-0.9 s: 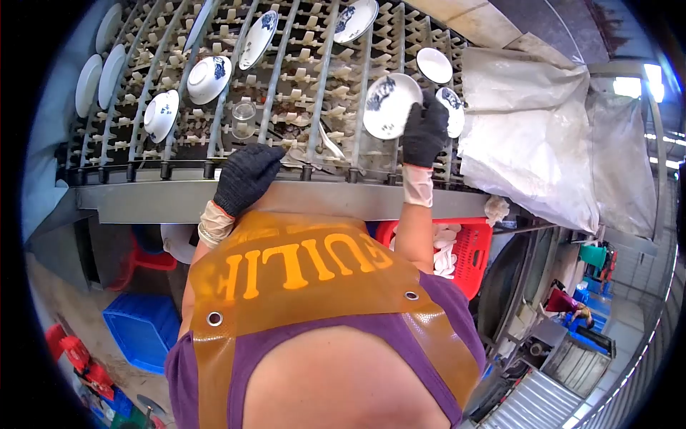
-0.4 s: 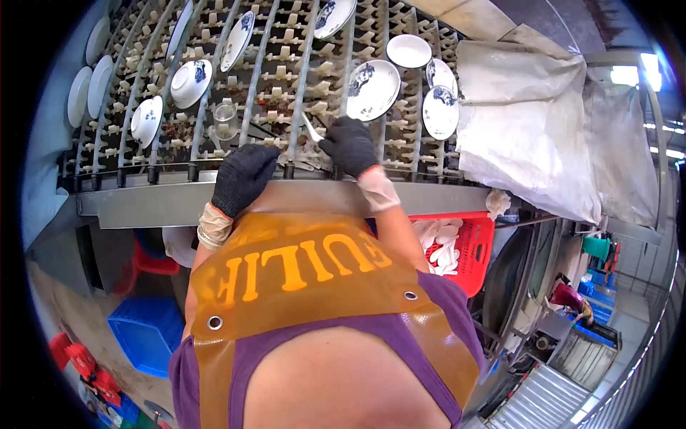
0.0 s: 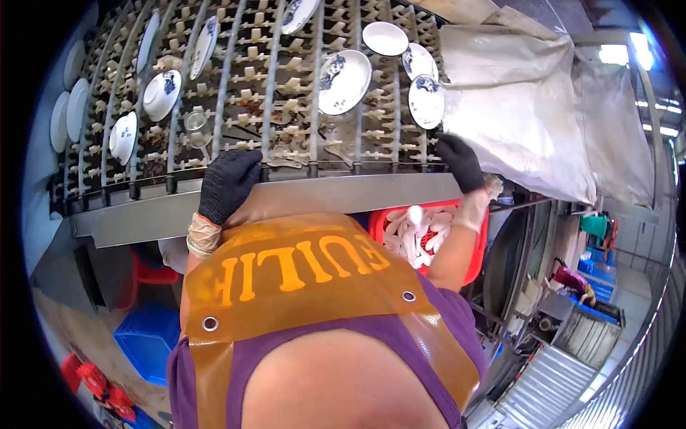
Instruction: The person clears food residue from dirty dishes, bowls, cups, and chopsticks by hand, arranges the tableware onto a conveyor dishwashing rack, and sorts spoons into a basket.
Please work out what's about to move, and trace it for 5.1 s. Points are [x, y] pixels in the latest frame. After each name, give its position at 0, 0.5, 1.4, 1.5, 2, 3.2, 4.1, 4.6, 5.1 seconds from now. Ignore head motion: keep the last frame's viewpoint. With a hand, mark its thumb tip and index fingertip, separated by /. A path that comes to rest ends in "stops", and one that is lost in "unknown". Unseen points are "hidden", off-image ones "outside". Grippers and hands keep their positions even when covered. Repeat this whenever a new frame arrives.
white plate with blue floral pattern: [426, 102] [425, 107] [382, 113] stops
left hand: [255, 168]/[257, 155] [268, 169]/[269, 155] [295, 162]/[293, 151] [299, 161]/[297, 150] [310, 160]/[310, 148] [339, 168]/[340, 159] [377, 188]/[378, 189] [382, 178]/[385, 183] [371, 165]/[375, 171]
right hand: [438, 150]/[439, 142] [444, 112]/[445, 103] [416, 35]/[420, 35] [420, 50]/[428, 47] [437, 83]/[434, 83] [438, 84]/[439, 73] [347, 187]/[342, 183] [365, 189]/[362, 185] [384, 193]/[384, 192]

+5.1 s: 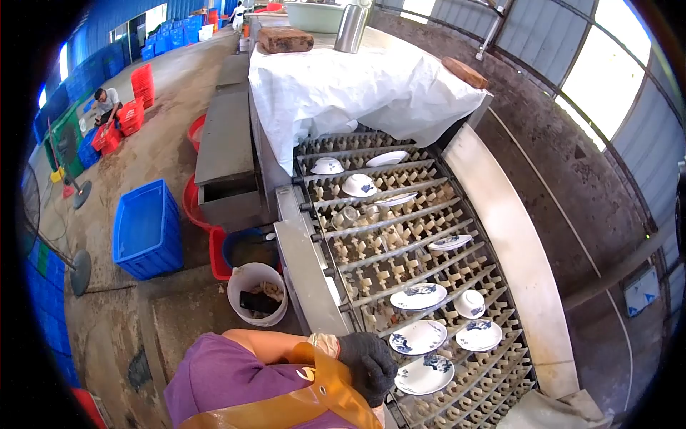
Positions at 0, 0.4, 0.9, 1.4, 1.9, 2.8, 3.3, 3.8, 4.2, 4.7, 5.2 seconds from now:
left hand: [377, 358]/[374, 363] [388, 376]/[382, 376] [385, 379]/[383, 381] [390, 387]/[391, 387] [401, 395]/[414, 392] [406, 404]/[407, 409] [407, 411]/[406, 414] [404, 406]/[413, 410] [405, 424]/[408, 424] outside outside
right hand: [366, 359]/[369, 355] [371, 368]/[374, 365] [375, 381]/[378, 377] [380, 390]/[383, 387] [377, 404]/[380, 402] [386, 414]/[391, 412] [390, 420]/[396, 417] [393, 427]/[401, 424] outside outside outside

